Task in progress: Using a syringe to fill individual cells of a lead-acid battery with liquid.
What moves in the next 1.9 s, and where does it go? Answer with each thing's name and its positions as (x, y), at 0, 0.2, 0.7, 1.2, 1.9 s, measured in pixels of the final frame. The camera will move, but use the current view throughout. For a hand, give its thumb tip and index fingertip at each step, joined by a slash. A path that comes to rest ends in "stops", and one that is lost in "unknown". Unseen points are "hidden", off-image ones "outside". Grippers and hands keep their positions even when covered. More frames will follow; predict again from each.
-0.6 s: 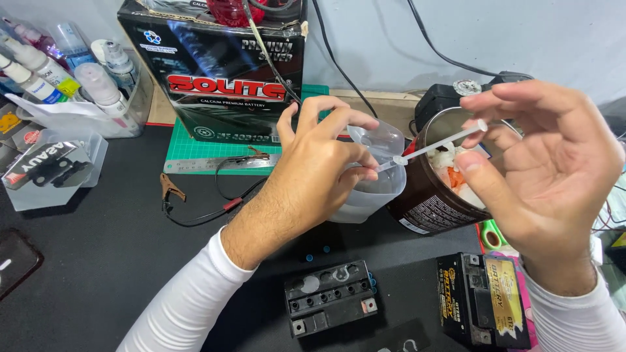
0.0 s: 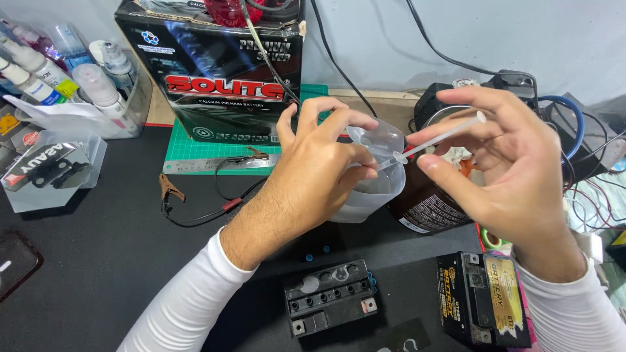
left hand: (369, 170)/(369, 174) (373, 171)/(370, 173) (372, 169)/(367, 178) (372, 171)/(367, 176) (384, 184)/(369, 170)
right hand: (418, 157)/(437, 99) (407, 160)/(429, 105) (461, 117)/(519, 89) (454, 114)/(508, 93) (450, 112)/(496, 96)

